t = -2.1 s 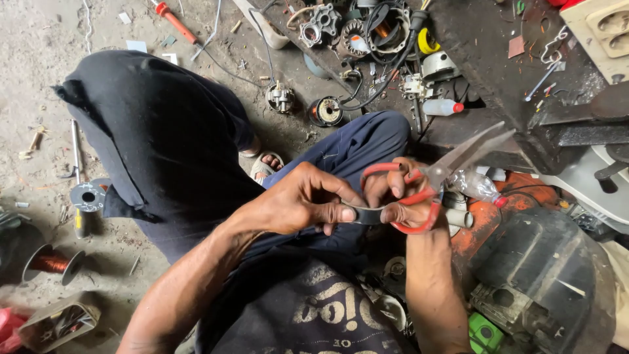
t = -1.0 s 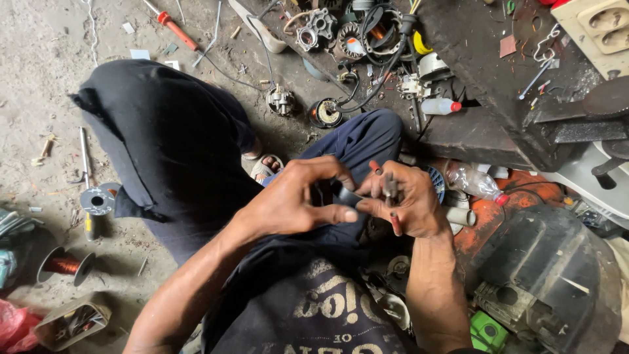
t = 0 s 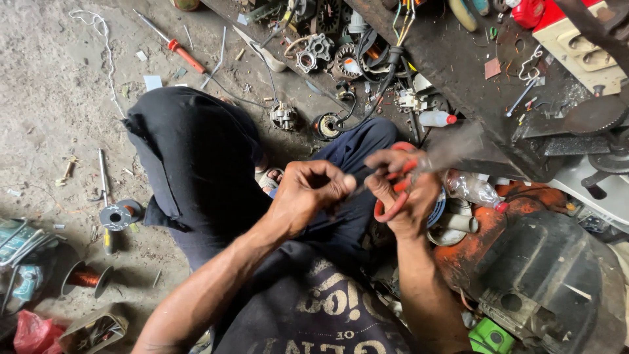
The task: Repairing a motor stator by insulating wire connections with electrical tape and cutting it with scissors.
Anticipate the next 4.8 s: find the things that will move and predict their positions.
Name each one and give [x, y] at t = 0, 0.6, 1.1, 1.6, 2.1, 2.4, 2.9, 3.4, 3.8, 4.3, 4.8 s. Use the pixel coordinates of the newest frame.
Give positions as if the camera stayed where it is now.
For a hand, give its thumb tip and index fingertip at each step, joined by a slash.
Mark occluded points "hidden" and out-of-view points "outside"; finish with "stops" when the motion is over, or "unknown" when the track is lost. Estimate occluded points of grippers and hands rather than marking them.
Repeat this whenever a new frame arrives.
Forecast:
red-handled scissors: [418, 169] [429, 182] [428, 170] [412, 177] [402, 183] [391, 183] [351, 254] [376, 258] [371, 254] [359, 227] [335, 221]
black electrical tape roll: [354, 191] [361, 177] [369, 190] [351, 197] [354, 189] [345, 186] [331, 246] [337, 246] [336, 244] [337, 239] hidden
strip of black tape: hidden hidden hidden hidden hidden hidden hidden hidden [372, 228] [357, 187] [371, 160]
left hand: [351, 184]/[346, 188] [342, 176]/[348, 165] [364, 188]/[358, 187] [355, 193]/[351, 185] [359, 177]/[361, 176] [347, 146]/[350, 142] [350, 209]/[344, 204] [376, 214]/[373, 212] [381, 218]/[379, 216] [361, 195]/[360, 194] [368, 166]/[366, 162]
right hand: [363, 182]/[393, 179] [366, 188]/[398, 190] [370, 198]/[396, 195] [362, 204]/[391, 197] [358, 198]/[383, 194] [350, 196]/[372, 189] [340, 267]/[346, 257] [383, 278]/[397, 257] [379, 280]/[393, 260] [353, 233]/[358, 232] [365, 191]/[368, 162]

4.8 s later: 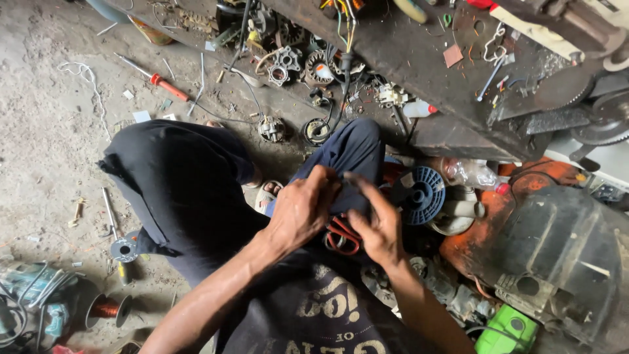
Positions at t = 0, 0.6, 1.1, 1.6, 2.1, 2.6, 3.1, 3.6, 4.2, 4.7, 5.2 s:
copper-wound stator with leads: [341, 4] [341, 4] outside outside outside outside outside outside outside outside outside
strip of black tape: [340, 179] outside outside outside outside [284, 15] [278, 20] [278, 18] [266, 4] [269, 3] outside
left hand: [337, 187]/[334, 183] [305, 6]/outside [295, 11]/outside [273, 19]/[276, 8] [285, 26]/[279, 17] [272, 12]/[285, 7] [268, 14]/[283, 5] [268, 12]/[278, 4] [279, 17]/[278, 5] [262, 1]/[272, 8] outside
right hand: [340, 210]/[340, 180] outside [339, 6]/outside outside outside [287, 8]/outside [285, 25]/outside [285, 22]/outside outside [280, 0]/outside outside

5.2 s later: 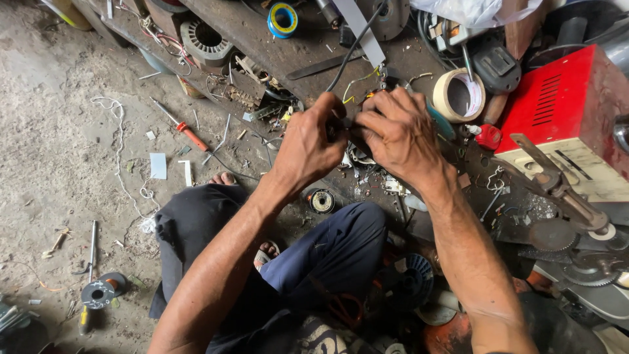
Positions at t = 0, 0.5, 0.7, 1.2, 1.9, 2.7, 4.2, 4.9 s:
strip of black tape: [346, 124] [356, 118] [357, 117] [359, 121] [355, 109] [353, 115] [347, 113] hidden
left hand: [344, 130]/[345, 113] [350, 121]/[352, 123] [349, 118]/[349, 124] [345, 123]/[352, 124] [344, 118]/[340, 99] [349, 120]/[345, 131] [338, 119]/[338, 98] [346, 121]/[345, 123]

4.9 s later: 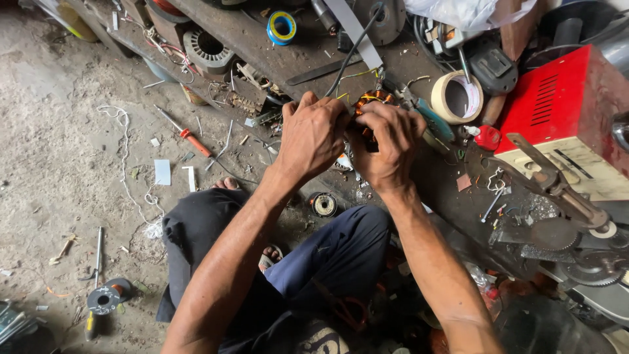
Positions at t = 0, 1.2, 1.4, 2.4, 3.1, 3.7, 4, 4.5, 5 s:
red-handled scissors: [337, 305] [337, 305] [337, 305] [337, 305] [378, 296] [401, 245] [421, 254] [396, 307] [372, 318]
black electrical tape roll: hidden hidden hidden hidden [365, 301] [391, 281] [386, 281] [359, 299] [339, 328]
copper-wound stator with leads: [375, 110] [369, 114] [372, 115] [390, 120] stops
left hand: [343, 122]/[343, 124] [348, 124]/[343, 123] [347, 125]/[342, 123] [360, 128]/[355, 131] [375, 235]/[375, 226] [401, 306]/[412, 290] [385, 293]/[394, 286] [354, 249]/[354, 244] [356, 301]/[353, 290]
right hand: [344, 122]/[356, 120] [337, 122]/[356, 118] [352, 117]/[352, 119] [363, 298]/[369, 286] [369, 301]/[368, 286] [381, 271]/[388, 262] [389, 265]/[393, 263] [354, 303]/[374, 305] [333, 334]/[349, 321]

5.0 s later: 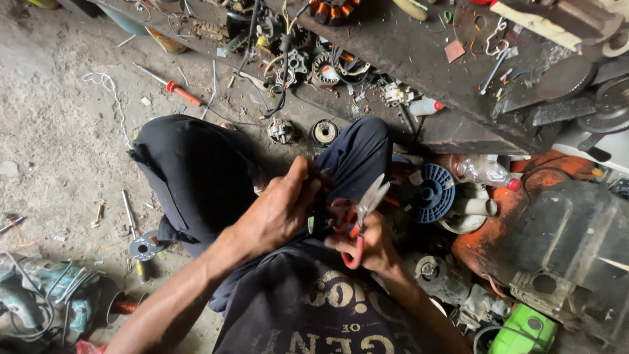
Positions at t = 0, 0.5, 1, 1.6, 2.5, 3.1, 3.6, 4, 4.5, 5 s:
red-handled scissors: [360, 216] [376, 246] [361, 245] [359, 225] [337, 225] stops
black electrical tape roll: [318, 224] [314, 250] [319, 253] [329, 253] hidden hidden hidden hidden hidden hidden
copper-wound stator with leads: [334, 5] [334, 5] [334, 5] [334, 5] [334, 5] [334, 5] outside outside stops
strip of black tape: hidden hidden hidden [325, 198] [310, 140] [348, 99] outside outside outside outside
left hand: [320, 185]/[319, 178] [316, 205]/[321, 201] [332, 206]/[338, 206] [327, 202]/[333, 202] [316, 153]/[313, 149] [283, 25]/[277, 19] outside [259, 1]/[264, 1] outside [261, 11]/outside
right hand: [321, 238]/[336, 223] [365, 269]/[375, 251] [366, 279]/[367, 235] [333, 255]/[339, 233] [333, 154]/[318, 123] [324, 105]/[329, 99] outside outside outside outside

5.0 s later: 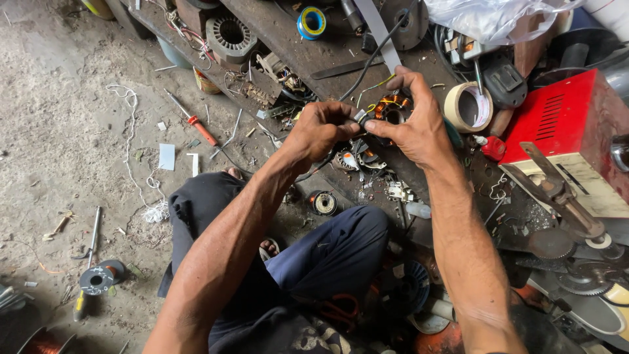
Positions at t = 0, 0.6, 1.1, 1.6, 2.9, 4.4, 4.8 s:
left hand: [353, 131]/[362, 123] [358, 134]/[360, 123] [362, 131]/[364, 119] [364, 118]/[363, 115] [359, 119]/[361, 119] [352, 112]/[345, 95] [361, 115]/[360, 123]
right hand: [372, 130]/[390, 93] [362, 130]/[388, 89] [364, 126]/[390, 89] [380, 99]/[384, 88] [374, 115]/[367, 104] [366, 109]/[364, 110] [374, 114]/[370, 98]

